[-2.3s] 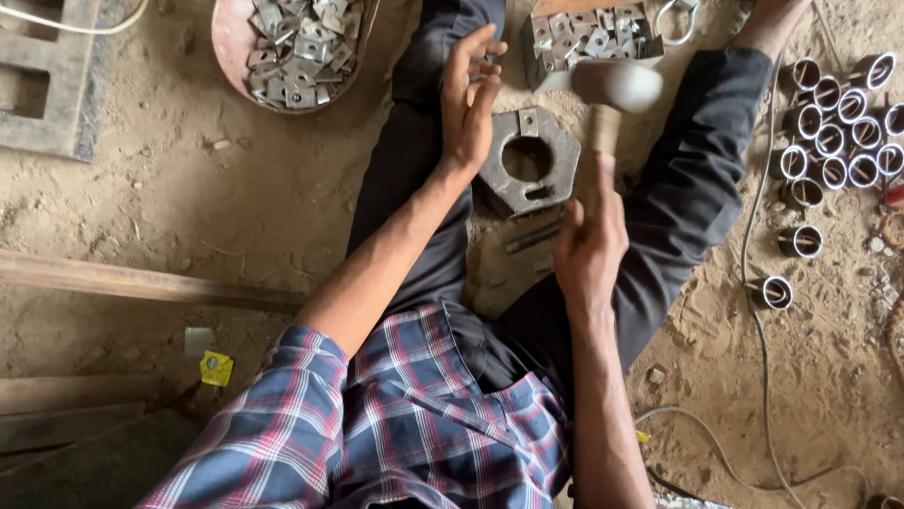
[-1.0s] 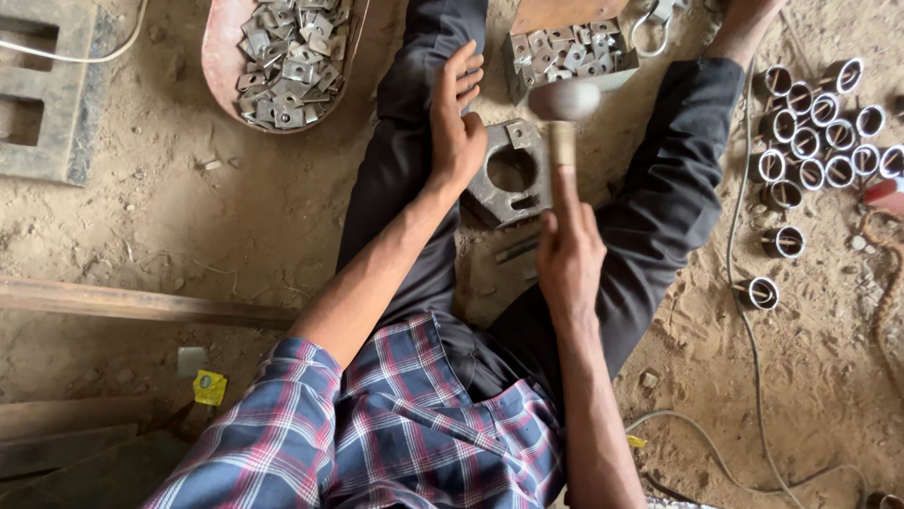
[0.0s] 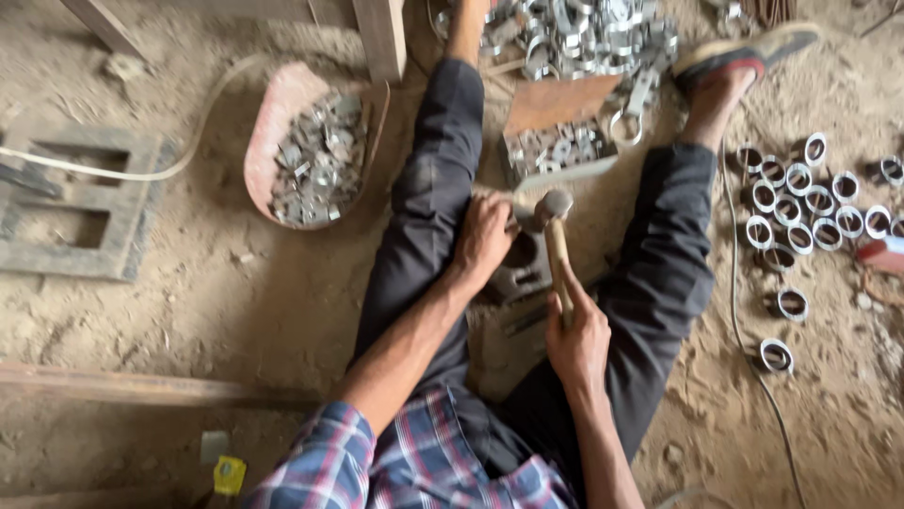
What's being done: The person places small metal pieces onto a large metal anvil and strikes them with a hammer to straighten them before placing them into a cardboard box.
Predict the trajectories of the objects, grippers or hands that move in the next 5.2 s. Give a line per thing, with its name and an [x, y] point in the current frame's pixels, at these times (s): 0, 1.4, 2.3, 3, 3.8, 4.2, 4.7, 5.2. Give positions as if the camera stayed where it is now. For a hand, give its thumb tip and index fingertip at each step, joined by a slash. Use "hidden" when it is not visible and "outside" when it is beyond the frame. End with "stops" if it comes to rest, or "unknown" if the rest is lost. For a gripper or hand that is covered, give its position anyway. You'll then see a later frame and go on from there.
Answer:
left hand: [515, 227]/[509, 206] [515, 228]/[514, 219] [510, 236]/[513, 227] [508, 226]/[521, 214] [511, 223]/[511, 211] [515, 228]/[514, 194] stops

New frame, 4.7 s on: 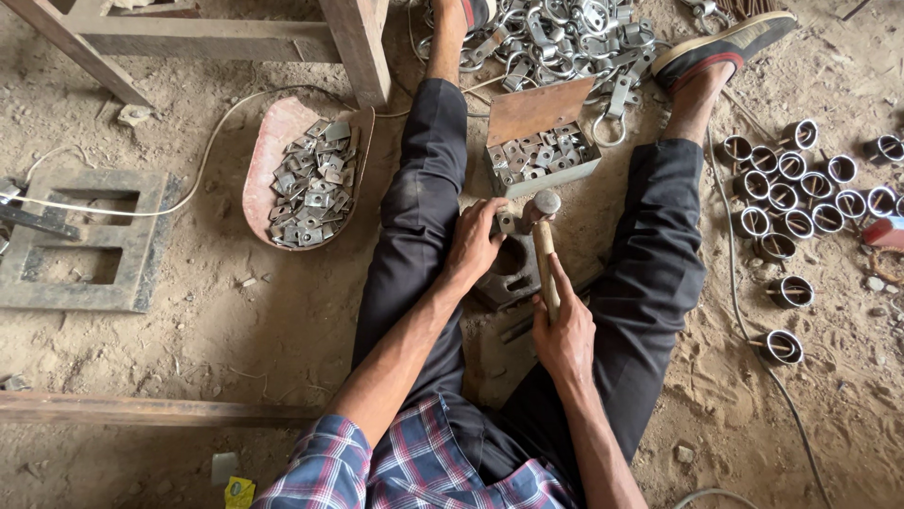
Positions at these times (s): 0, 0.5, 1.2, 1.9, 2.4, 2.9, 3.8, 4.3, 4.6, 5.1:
wooden-handled hammer: [542, 233] [543, 232] [545, 227] [538, 222] [537, 222] [581, 227] [509, 234] [511, 234] [539, 217] [510, 225]
left hand: [506, 235]/[505, 200] [507, 235]/[505, 199] [503, 230]/[502, 195] [492, 227]/[491, 192] [491, 227]/[490, 192] [465, 205]/[460, 176] [466, 212]/[469, 180] [495, 238]/[489, 189] [484, 234]/[485, 181] [456, 220]/[450, 167]
right hand: [537, 298]/[557, 252] [539, 297]/[556, 252] [532, 291]/[554, 245] [527, 287]/[549, 240] [526, 286]/[546, 243] [555, 291]/[582, 258] [522, 300]/[524, 250] [524, 299]/[529, 250] [535, 287]/[554, 245] [519, 290]/[526, 245]

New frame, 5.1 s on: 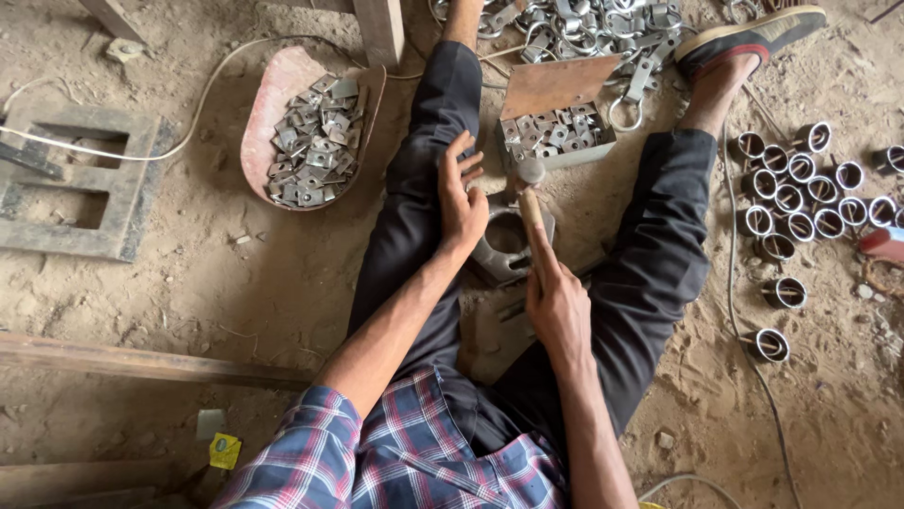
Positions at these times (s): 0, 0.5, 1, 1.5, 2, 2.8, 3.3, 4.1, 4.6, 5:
wooden-handled hammer: [530, 204] [529, 208] [562, 204] [574, 208] [529, 212] [529, 213] [561, 202] [573, 204] [525, 205] [522, 203]
left hand: [471, 195]/[468, 137] [479, 196]/[482, 144] [471, 191]/[457, 137] [468, 188]/[450, 137] [485, 204]/[480, 148] [508, 215]/[500, 154] [515, 199]/[516, 173] [473, 181]/[473, 148] [479, 183]/[476, 143] [504, 213]/[495, 153]
right hand: [535, 273]/[546, 227] [537, 278]/[544, 225] [554, 275]/[575, 239] [551, 273]/[583, 238] [534, 281]/[545, 229] [537, 281]/[546, 230] [550, 275]/[565, 235] [552, 271]/[574, 233] [527, 274]/[539, 225] [528, 274]/[539, 222]

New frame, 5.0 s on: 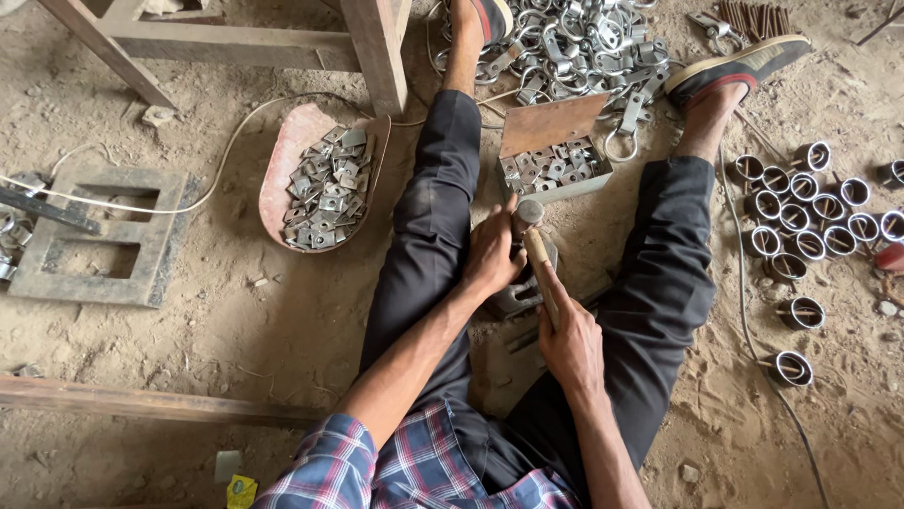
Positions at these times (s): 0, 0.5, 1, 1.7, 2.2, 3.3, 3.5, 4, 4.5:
wooden-handled hammer: [533, 240] [537, 241] [538, 241] [545, 238] [544, 239] [546, 241] [548, 242] [552, 242] [558, 239]
small square metal plate with a hole: [514, 232] [510, 229] [514, 234] [503, 217] [507, 200] [513, 229] [514, 230] [514, 239] [522, 238]
left hand: [517, 250]/[507, 195] [518, 246]/[512, 201] [522, 247]/[514, 214] [515, 224]/[503, 201] [512, 218]/[494, 185] [514, 236]/[509, 223] [514, 238]/[509, 224] [515, 249]/[509, 228] [525, 249]/[522, 228]
right hand: [540, 309]/[549, 258] [542, 309]/[552, 259] [543, 308]/[554, 258] [547, 304]/[561, 258] [546, 304]/[559, 256] [549, 306]/[562, 259] [550, 307]/[563, 260] [553, 308]/[568, 260] [559, 308]/[576, 260]

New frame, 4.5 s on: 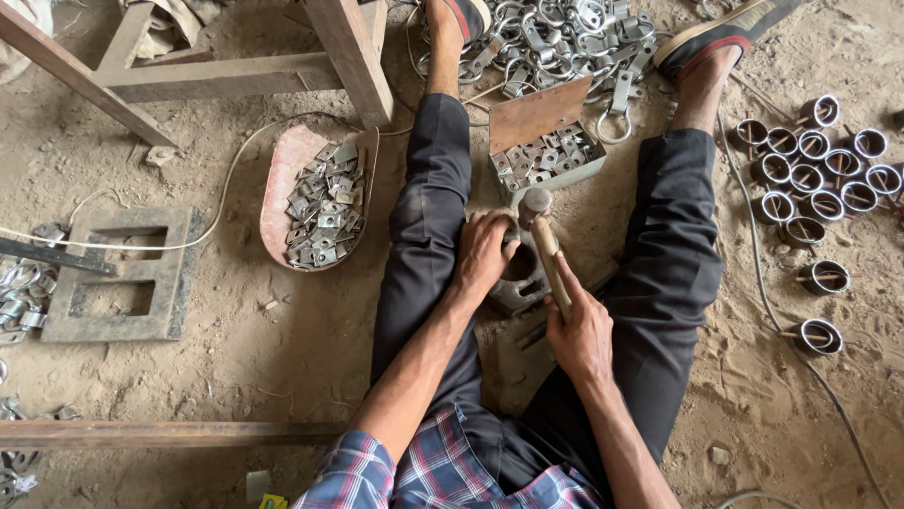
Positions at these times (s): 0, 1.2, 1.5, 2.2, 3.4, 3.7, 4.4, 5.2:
wooden-handled hammer: [541, 230] [548, 219] [514, 231] [585, 261] [600, 231] [592, 226] [521, 235] [621, 222]
left hand: [516, 243]/[510, 222] [458, 204]/[456, 178] [459, 210]/[459, 182] [458, 212]/[460, 183] [503, 241]/[515, 233] [473, 220]/[484, 196] [464, 226]/[469, 192] [547, 200]/[542, 215]
right hand: [549, 299]/[560, 249] [545, 290]/[558, 248] [530, 297]/[529, 247] [557, 303]/[588, 279] [563, 294]/[598, 263] [563, 289]/[591, 258] [531, 301]/[545, 252] [585, 280]/[620, 246]

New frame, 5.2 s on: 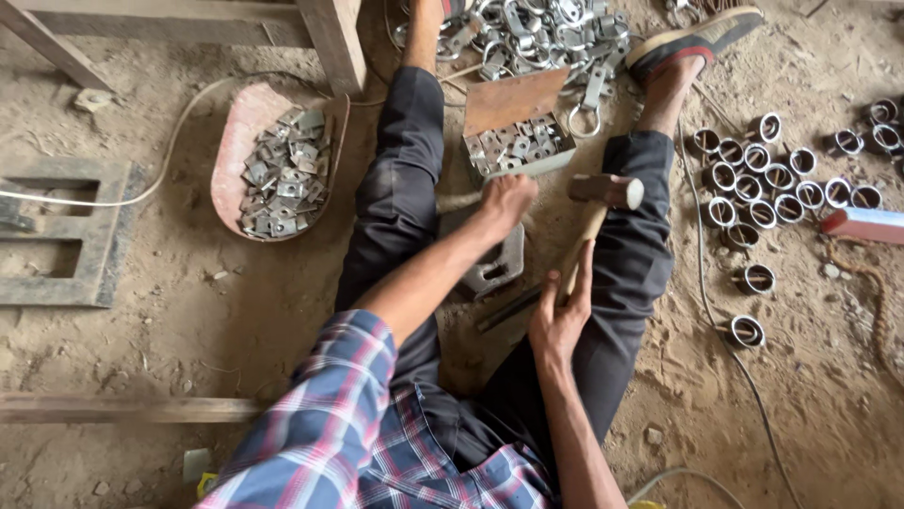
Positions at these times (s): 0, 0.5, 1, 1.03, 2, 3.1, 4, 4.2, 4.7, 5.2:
wooden-handled hammer: [595, 216] [597, 223] [601, 224] [602, 223] [599, 213] [570, 214] [484, 222] [502, 225] [493, 240] [474, 253]
small square metal plate with a hole: hidden hidden hidden hidden hidden [484, 218] [480, 214] [479, 213] [465, 166] [482, 150]
left hand: [517, 188]/[511, 203] [504, 194]/[512, 197] [514, 192]/[516, 195] [516, 192]/[518, 195] [507, 180]/[508, 182] [480, 232]/[480, 198] [434, 195]/[438, 172] [472, 220]/[477, 200] [471, 172]/[464, 163] [481, 146]/[474, 147]
right hand: [555, 272]/[592, 240] [558, 273]/[596, 244] [559, 270]/[596, 244] [559, 270]/[595, 243] [553, 260]/[592, 234] [540, 275]/[575, 239] [494, 285]/[503, 238] [504, 288]/[523, 243] [502, 309]/[509, 260] [493, 315]/[492, 266]

